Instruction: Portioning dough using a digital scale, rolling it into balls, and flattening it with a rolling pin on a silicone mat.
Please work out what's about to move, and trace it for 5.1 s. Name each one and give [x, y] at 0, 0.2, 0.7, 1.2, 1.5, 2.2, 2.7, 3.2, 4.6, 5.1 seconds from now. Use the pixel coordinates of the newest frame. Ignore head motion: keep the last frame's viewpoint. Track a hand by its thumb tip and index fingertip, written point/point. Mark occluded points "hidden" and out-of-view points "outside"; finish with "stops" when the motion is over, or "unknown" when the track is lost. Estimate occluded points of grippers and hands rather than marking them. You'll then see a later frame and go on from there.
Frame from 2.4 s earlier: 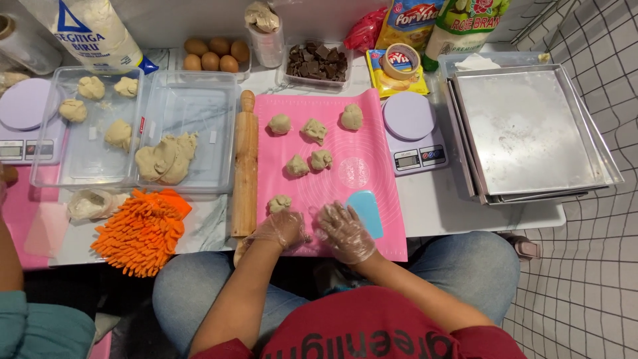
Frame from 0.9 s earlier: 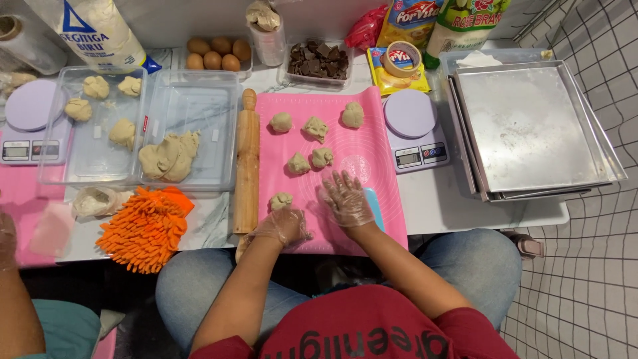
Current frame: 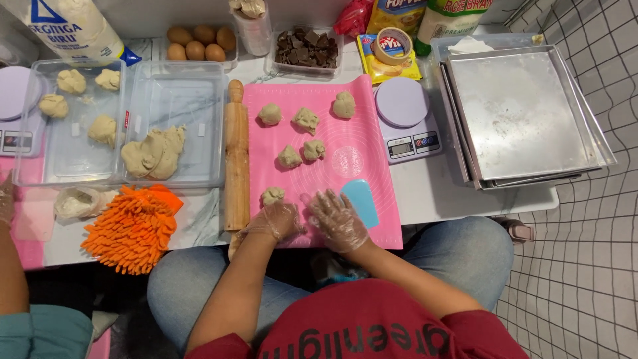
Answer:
wooden rolling pin: [236, 167] [236, 167] [236, 167] [236, 167] [236, 167] [235, 166] [237, 156] [324, 193] [314, 204] [320, 210]
left hand: [305, 225]/[291, 223] [304, 229]/[290, 222] [304, 227]/[290, 221] [278, 201]/[271, 186] [267, 193]/[267, 177] [252, 193]/[230, 186] [256, 191]/[223, 156] [316, 228]/[309, 190] [315, 223]/[309, 195] [311, 245]/[313, 211]
right hand: [315, 221]/[310, 205] [305, 206]/[298, 184] [341, 195]/[342, 186] [302, 210]/[301, 204] [307, 208]/[303, 201] [359, 182]/[356, 175] [360, 183]/[358, 177] [343, 185]/[336, 170] [318, 186]/[318, 182] [331, 209]/[327, 195]

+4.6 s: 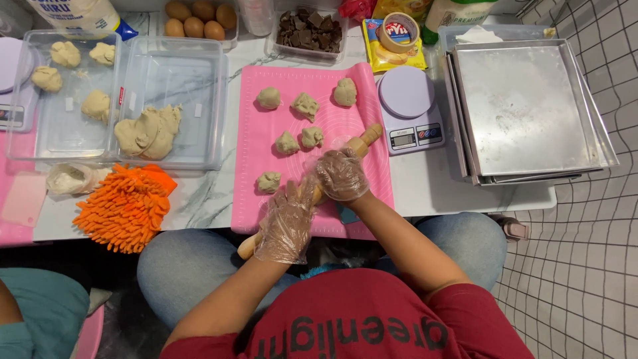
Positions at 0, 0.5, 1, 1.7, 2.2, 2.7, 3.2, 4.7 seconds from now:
wooden rolling pin: [312, 191] [318, 198] [324, 211] [313, 187] [308, 175] [314, 188] [316, 204] [302, 189]
left hand: [313, 211]/[307, 182] [307, 232]/[311, 199] [311, 241]/[319, 215] [310, 197]/[297, 166] [296, 162]/[285, 138] [302, 190]/[298, 164] [293, 219]/[294, 197] [298, 182]/[291, 156]
right hand: [317, 174]/[318, 169] [329, 197]/[326, 183] [346, 220]/[338, 208] [325, 187]/[318, 167] [304, 158]/[306, 137] [316, 191]/[313, 163] [334, 208]/[332, 190] [313, 181]/[313, 157]

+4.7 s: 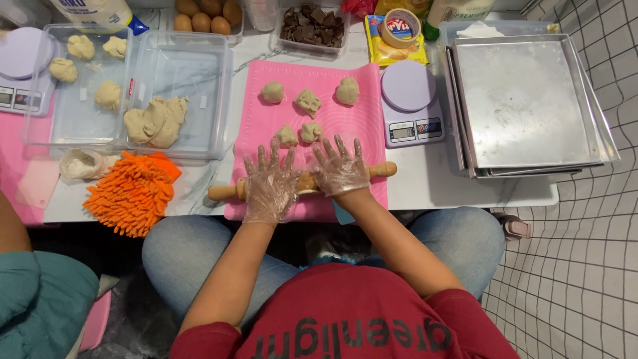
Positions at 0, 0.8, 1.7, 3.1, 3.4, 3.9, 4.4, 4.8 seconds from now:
wooden rolling pin: [303, 182] [308, 188] [308, 188] [307, 170] [306, 158] [308, 175] stops
lumpy dough piece: hidden [267, 168] [267, 156] [246, 121] stops
left hand: [299, 174]/[292, 148] [278, 177]/[270, 160] [275, 162]/[265, 152] [287, 167]/[279, 162] [278, 138]/[270, 134] [292, 188]/[286, 157] [297, 202]/[287, 164] [289, 194]/[284, 168]
right hand: [312, 172]/[314, 150] [359, 122]/[373, 109] [362, 54]/[368, 46] [301, 174]/[297, 147] [289, 168]/[291, 125] [300, 187]/[299, 151] [307, 188]/[308, 170] [295, 178]/[304, 164]

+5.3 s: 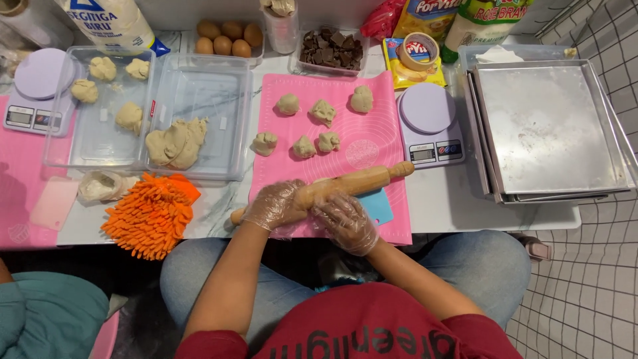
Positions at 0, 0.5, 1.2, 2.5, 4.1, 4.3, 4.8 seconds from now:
wooden rolling pin: [323, 192] [323, 190] [323, 190] [326, 186] [242, 135] [243, 135] [261, 144]
lumpy dough piece: [264, 144] [264, 144] [264, 144] [264, 144] [264, 144] [273, 139] [364, 137]
left hand: [308, 215]/[301, 190] [306, 215]/[305, 189] [305, 211]/[309, 187] [307, 213]/[309, 186] [272, 169]/[244, 138] [272, 167]/[242, 134] [281, 177]/[251, 143]
right hand: [317, 220]/[312, 212] [323, 209]/[320, 206] [327, 212]/[324, 211] [321, 219]/[325, 216] [271, 153]/[268, 136] [276, 130]/[280, 125] [359, 133]/[366, 128]

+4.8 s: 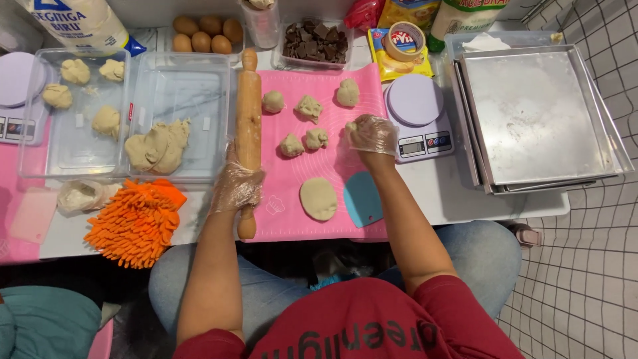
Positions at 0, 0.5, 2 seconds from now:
left hand: [271, 174]/[238, 141] [265, 171]/[244, 148] [295, 205]/[300, 217]
right hand: [349, 125]/[355, 120] [444, 144]/[412, 111] [411, 174]/[403, 143]

